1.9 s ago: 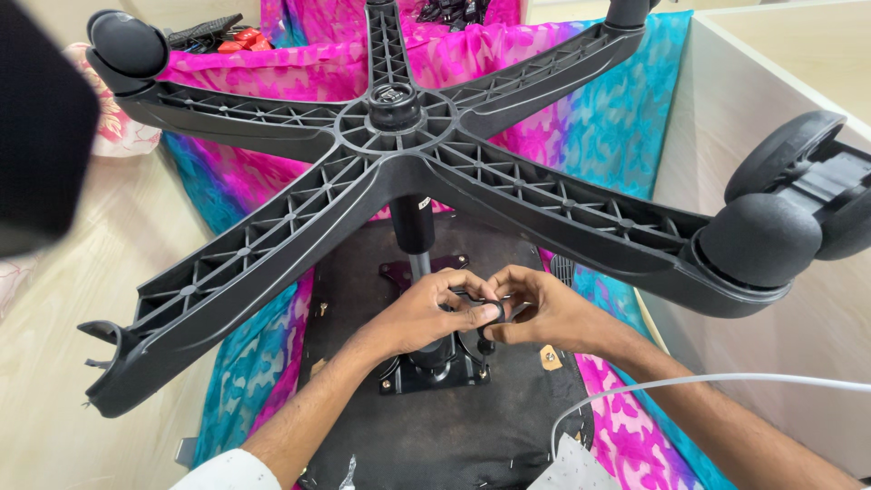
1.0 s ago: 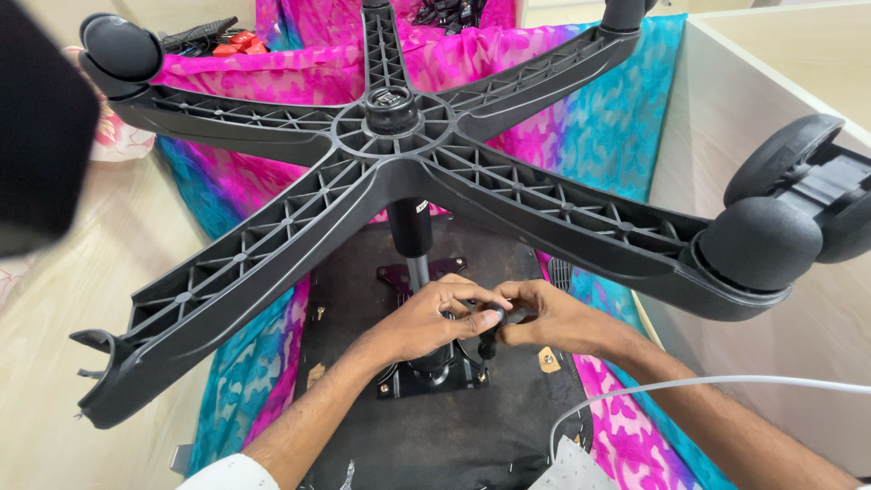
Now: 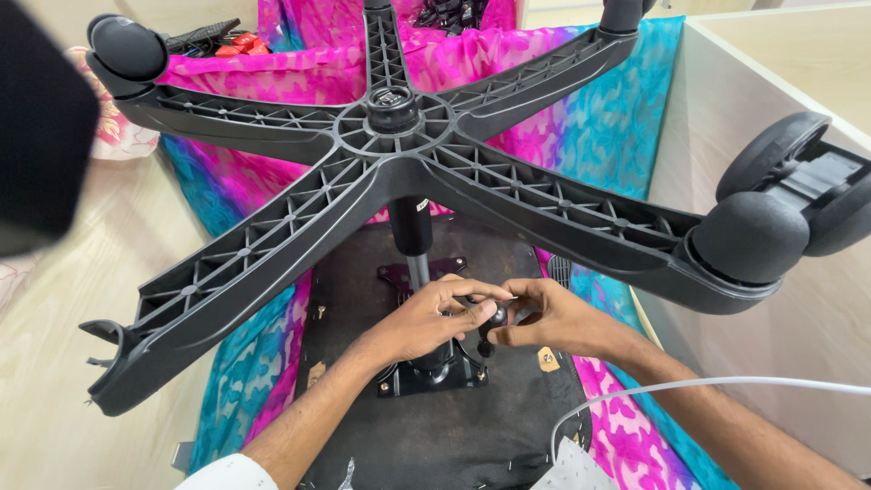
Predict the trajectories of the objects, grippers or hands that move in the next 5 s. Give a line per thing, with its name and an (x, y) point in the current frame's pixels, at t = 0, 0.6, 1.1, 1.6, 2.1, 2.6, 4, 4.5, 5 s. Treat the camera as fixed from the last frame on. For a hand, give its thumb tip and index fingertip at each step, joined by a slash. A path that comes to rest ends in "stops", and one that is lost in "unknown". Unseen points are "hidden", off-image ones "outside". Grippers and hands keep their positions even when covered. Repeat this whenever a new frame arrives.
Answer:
left hand: (494, 308)/(505, 301) (496, 310)/(499, 302) (504, 323)/(490, 305) (499, 318)/(495, 301) (491, 309)/(497, 292) (499, 310)/(492, 291) (493, 316)/(496, 300) (501, 326)/(491, 308) (494, 323)/(488, 300)
right hand: (495, 343)/(490, 323) (490, 340)/(489, 317) (486, 343)/(488, 314) (493, 336)/(487, 312) (507, 326)/(489, 310) (487, 326)/(491, 307) (493, 342)/(487, 322) stops

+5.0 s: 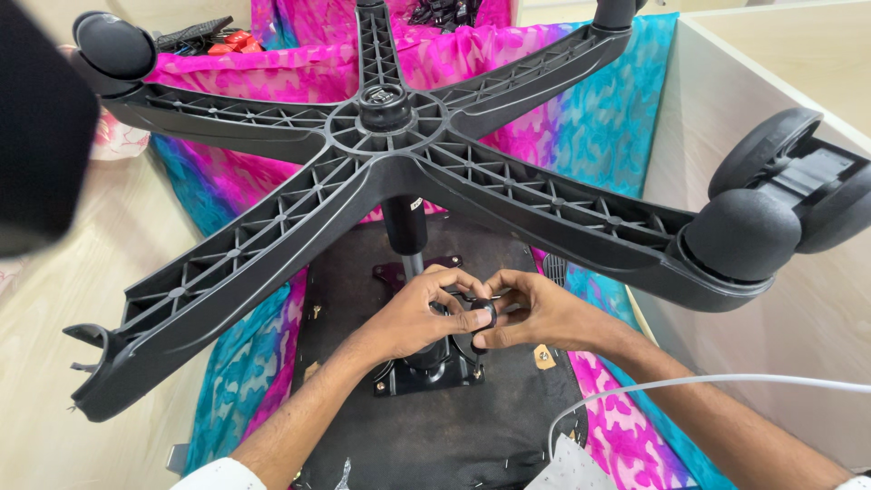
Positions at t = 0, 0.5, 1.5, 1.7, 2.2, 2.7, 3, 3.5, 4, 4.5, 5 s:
right hand: (483, 344)/(479, 311) (488, 340)/(475, 315) (495, 329)/(478, 315) (481, 338)/(480, 309) (492, 334)/(478, 312) (494, 329)/(474, 313) (485, 340)/(480, 313) (482, 338)/(482, 311) (489, 341)/(479, 312) (495, 327)/(472, 308) (491, 328)/(477, 313)

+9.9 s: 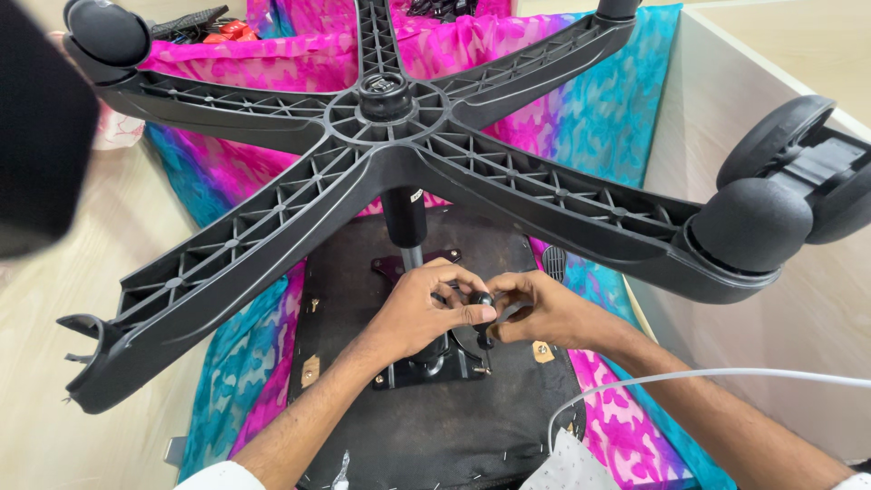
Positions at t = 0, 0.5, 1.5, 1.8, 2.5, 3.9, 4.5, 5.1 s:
black-handled screwdriver: (483, 320) (487, 301) (525, 274) (523, 276) (442, 327) (391, 322) (384, 328) (366, 337)
brass-coloured bolt: (479, 369) (475, 371) (503, 331) (519, 331) stops
left hand: (493, 318)/(484, 298) (481, 391)/(472, 350) (490, 344)/(487, 335) (489, 361)/(486, 333) (412, 380)/(392, 391) (374, 375)/(374, 371) (373, 377)/(372, 375) (371, 360)/(379, 338)
right hand: (493, 338)/(472, 310) (493, 316)/(479, 289) (529, 272)/(539, 282) (521, 282)/(522, 261) (442, 342)/(446, 311) (389, 329)/(389, 298) (378, 341)/(378, 308) (365, 351)/(355, 319)

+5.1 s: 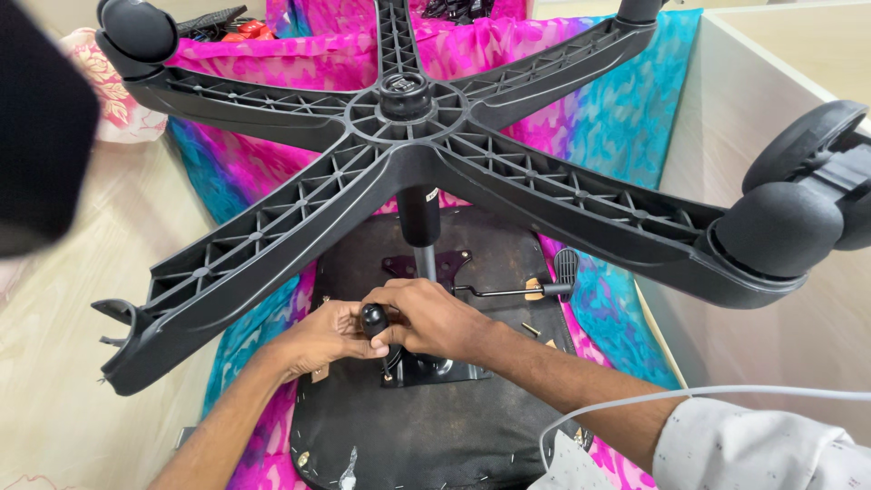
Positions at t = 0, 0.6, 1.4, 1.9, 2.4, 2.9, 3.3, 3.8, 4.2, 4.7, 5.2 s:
left hand: (381, 355)/(389, 334) (384, 356)/(389, 338) (389, 353)/(384, 328) (376, 357)/(374, 340) (373, 352)/(374, 323) (369, 345)/(380, 309) (373, 335)/(387, 304) (376, 333)/(397, 310) (383, 338)/(401, 303) (371, 336)/(395, 300) (369, 337)/(395, 310)
right hand: (377, 345)/(368, 314) (387, 335)/(368, 316) (363, 334)/(350, 310) (353, 335)/(349, 313) (365, 337)/(351, 311) (377, 325)/(364, 300) (370, 320)/(379, 299) (386, 326)/(371, 301) (386, 319)/(379, 296) (376, 319)/(373, 291) (384, 329)/(362, 307)

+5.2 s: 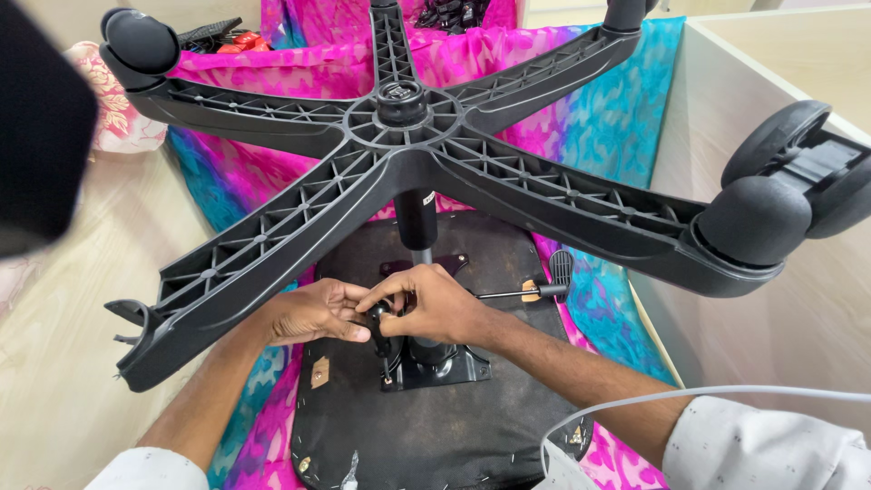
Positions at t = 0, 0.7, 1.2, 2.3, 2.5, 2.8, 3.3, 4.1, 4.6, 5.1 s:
right hand: (383, 330)/(360, 310) (385, 333)/(359, 309) (369, 326)/(366, 306) (380, 331)/(363, 312) (369, 326)/(365, 295) (373, 322)/(363, 294) (364, 321)/(368, 297) (370, 325)/(373, 303) (392, 321)/(387, 295) (397, 323)/(384, 293)

